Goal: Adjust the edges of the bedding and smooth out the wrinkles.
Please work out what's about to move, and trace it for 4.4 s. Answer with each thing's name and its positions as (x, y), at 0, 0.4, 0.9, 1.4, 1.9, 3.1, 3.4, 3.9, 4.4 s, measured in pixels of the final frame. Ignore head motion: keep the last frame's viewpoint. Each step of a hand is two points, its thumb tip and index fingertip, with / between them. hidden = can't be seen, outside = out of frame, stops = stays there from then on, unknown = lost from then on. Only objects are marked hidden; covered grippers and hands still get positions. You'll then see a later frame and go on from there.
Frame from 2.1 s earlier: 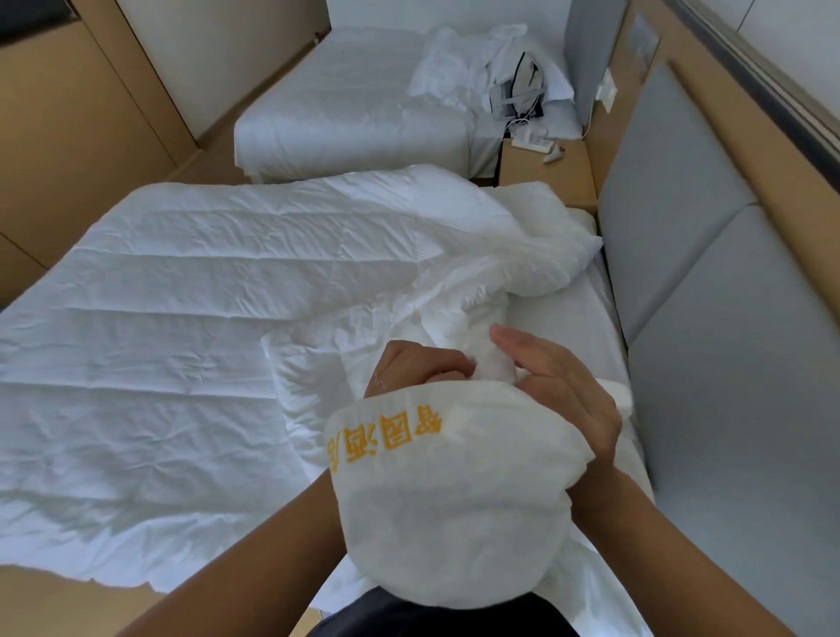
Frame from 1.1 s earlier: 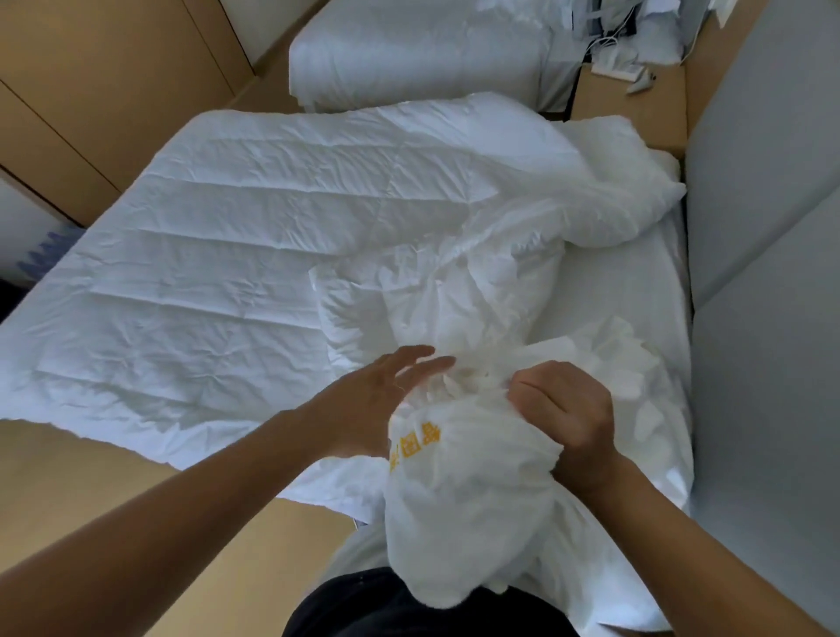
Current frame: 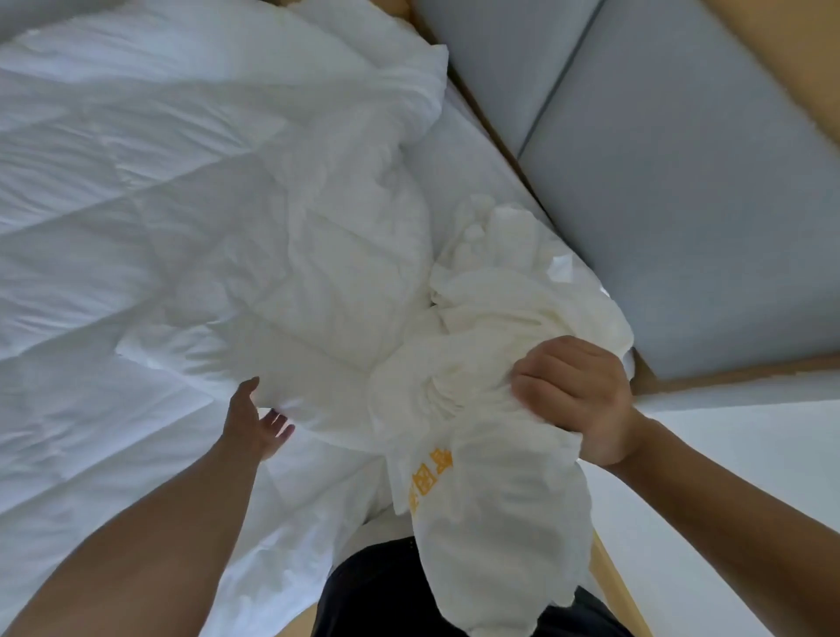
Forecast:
white duvet cover with yellow lettering: (492, 414) (502, 401) (554, 413) (643, 367) (689, 334) (562, 374) (579, 385) (675, 419) (785, 408)
white quilted duvet: (184, 250) (178, 224) (247, 251) (393, 241) (364, 204) (187, 196) (176, 237) (279, 374) (368, 514)
left hand: (268, 376)/(273, 395) (263, 293)/(254, 298) (452, 350)/(475, 349) (643, 218)/(631, 219) (574, 214)/(626, 176) (532, 241)/(562, 228) (507, 296)/(514, 234) (527, 459)/(488, 417) outside/(815, 428)
right hand: (523, 370)/(518, 381) (543, 357)/(540, 372) (579, 320)/(571, 328) (619, 288)/(619, 294) (712, 255)/(702, 272) (591, 281)/(597, 285) (626, 276)/(611, 284) (664, 282)/(653, 286) (724, 300)/(666, 249)

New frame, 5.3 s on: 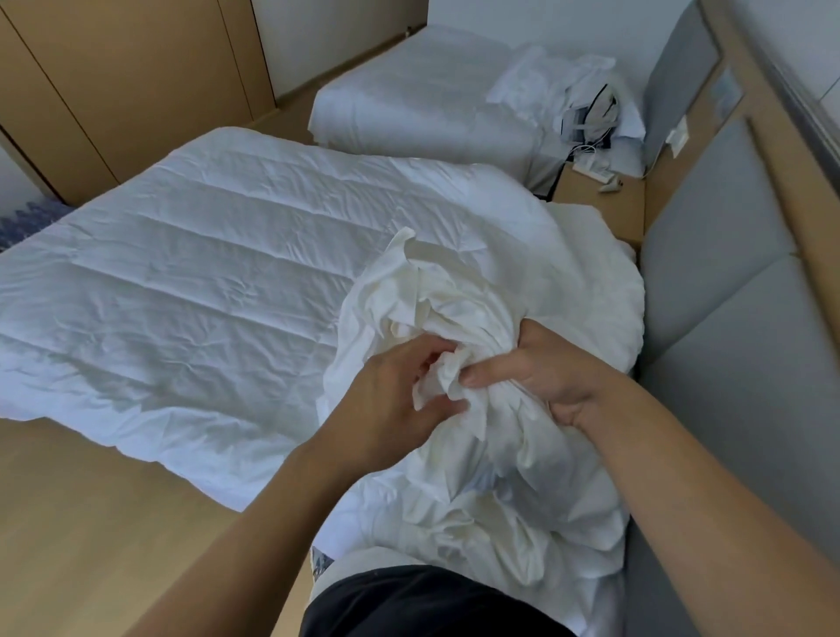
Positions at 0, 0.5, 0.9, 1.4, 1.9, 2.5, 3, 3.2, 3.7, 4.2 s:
white duvet cover with yellow lettering: (486, 427) (477, 385) (474, 337) (466, 344) (509, 293) (486, 345) (509, 287) (503, 310) (512, 289) (477, 344)
white quilted duvet: (262, 296) (277, 261) (288, 224) (336, 204) (337, 174) (389, 168) (345, 140) (344, 150) (316, 166) (297, 205)
left hand: (467, 396)/(461, 352) (453, 328)/(453, 322) (447, 248)/(451, 253) (428, 220)/(429, 234) (449, 212)/(467, 203) (413, 211)/(428, 215) (403, 137)/(421, 144) (401, 148)/(418, 153) (387, 164)/(403, 162) (462, 181)/(441, 178)
right hand: (463, 389)/(444, 348) (458, 329)/(442, 303) (462, 257)/(455, 256) (488, 367)/(490, 352) (539, 188)/(562, 153) (541, 314)/(532, 311) (560, 130)/(561, 144) (479, 250)/(490, 269) (482, 163)/(489, 176) (485, 209)/(470, 236)

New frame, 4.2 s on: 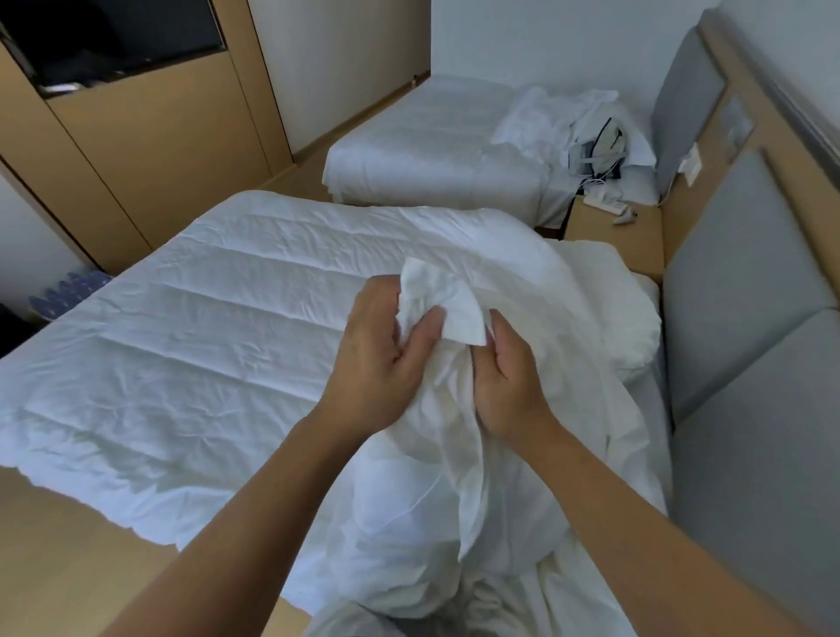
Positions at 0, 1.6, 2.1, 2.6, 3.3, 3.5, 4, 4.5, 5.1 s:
white duvet cover with yellow lettering: (472, 479) (393, 470) (415, 456) (471, 473) (437, 458) (428, 457) (442, 464) (489, 497) (518, 488)
white quilted duvet: (276, 341) (251, 306) (261, 294) (303, 312) (292, 302) (286, 307) (280, 329) (305, 335) (332, 324)
left hand: (444, 308)/(424, 300) (443, 401)/(471, 371) (447, 430)/(447, 393) (505, 415)/(508, 378) (464, 372)/(503, 335) (469, 368)/(482, 333) (467, 410)/(445, 357) (512, 430)/(500, 375) (505, 447)/(520, 406)

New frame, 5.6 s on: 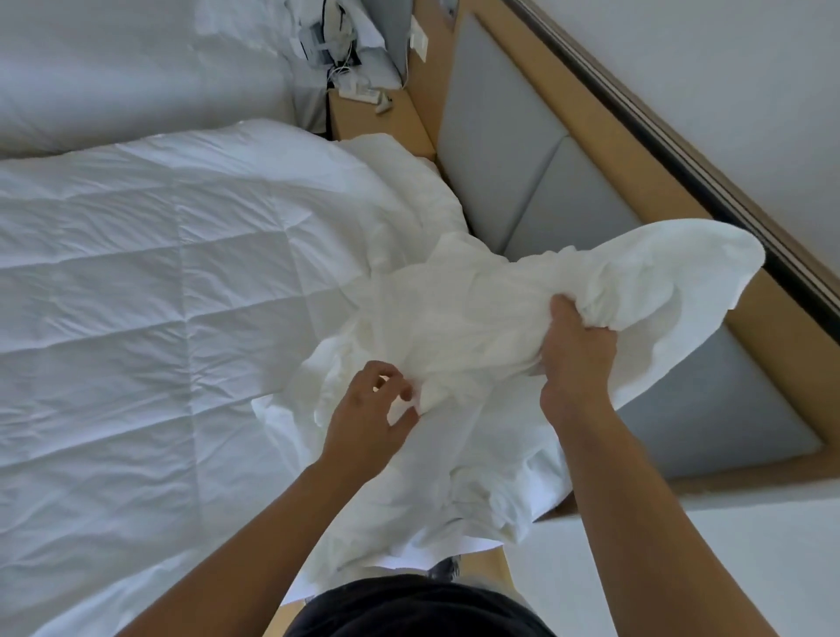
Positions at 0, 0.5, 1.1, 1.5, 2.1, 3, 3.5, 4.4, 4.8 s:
white duvet cover with yellow lettering: (479, 374) (483, 367) (539, 363) (520, 365) (502, 379) (509, 386) (532, 381) (544, 367) (547, 364)
white quilted duvet: (197, 315) (204, 332) (291, 345) (276, 352) (265, 358) (271, 361) (285, 362) (345, 343) (351, 343)
left hand: (421, 410)/(409, 395) (429, 359)/(440, 358) (494, 292)/(522, 298) (482, 385)/(493, 363) (341, 503)/(344, 504) (342, 523)/(340, 525) (554, 346)/(519, 298) (526, 374)/(536, 371) (548, 364)/(492, 327)
right hand: (557, 293)/(567, 287) (549, 290)/(558, 287) (555, 281)/(557, 264) (564, 275)/(574, 257) (568, 270)/(574, 253) (576, 269)/(579, 256) (538, 286)/(529, 282) (560, 276)/(544, 265) (559, 274)/(548, 272)

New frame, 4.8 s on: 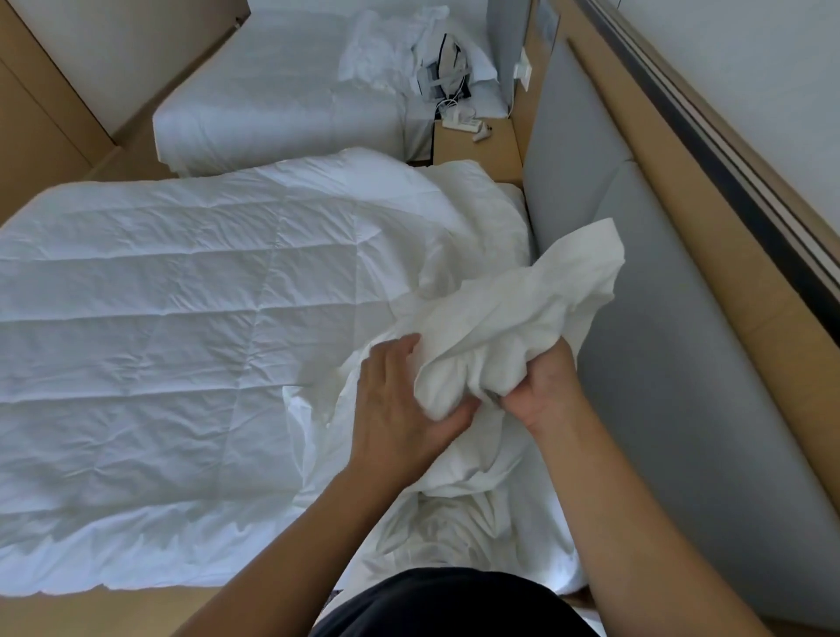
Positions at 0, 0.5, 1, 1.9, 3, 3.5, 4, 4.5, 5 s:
white duvet cover with yellow lettering: (472, 401) (442, 396) (423, 388) (424, 388) (388, 403) (367, 407) (370, 421) (365, 423) (396, 432)
white quilted duvet: (249, 335) (223, 330) (212, 310) (198, 311) (168, 314) (164, 302) (167, 307) (185, 312) (187, 321)
left hand: (469, 400)/(421, 350) (459, 386)/(440, 349) (351, 418)/(362, 401) (355, 419)/(358, 390) (262, 416)/(252, 410) (171, 410)/(150, 430) (267, 432)/(275, 394) (254, 490)/(253, 486) (286, 428)/(276, 472)
right hand: (510, 305)/(492, 300) (457, 312)/(461, 314) (525, 284)/(549, 299) (419, 352)/(438, 353) (442, 353)/(481, 351) (464, 363)/(511, 356) (452, 345)/(479, 351) (475, 355)/(506, 361) (465, 367)/(481, 353)

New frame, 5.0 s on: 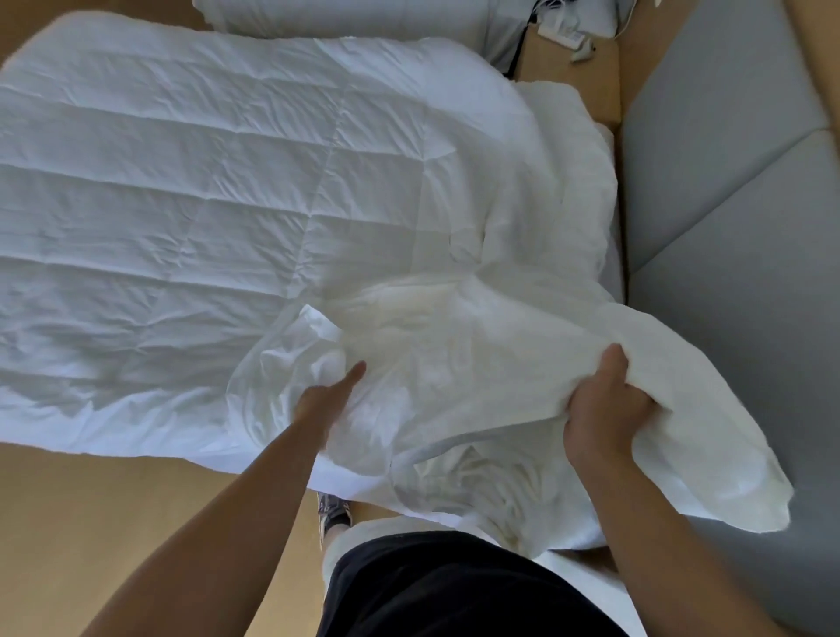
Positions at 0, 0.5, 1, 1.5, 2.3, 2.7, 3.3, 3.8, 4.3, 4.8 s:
white duvet cover with yellow lettering: (499, 394) (494, 388) (447, 374) (407, 377) (388, 375) (374, 367) (326, 360) (349, 355) (361, 354) (435, 383)
left hand: (367, 361)/(343, 401) (368, 389)/(368, 391) (342, 354)/(360, 354) (295, 318)/(258, 294) (175, 323)/(184, 344) (261, 274)/(287, 298) (119, 268)/(115, 283) (232, 316)/(227, 278) (337, 385)/(345, 382) (350, 405)/(355, 409)
right hand: (612, 347)/(629, 333) (605, 356)/(616, 348) (353, 427)/(361, 336) (378, 436)/(357, 386) (401, 435)/(389, 369) (393, 446)/(389, 371) (408, 437)/(400, 391) (400, 407)/(396, 373) (332, 416)/(358, 395) (550, 447)/(554, 452)

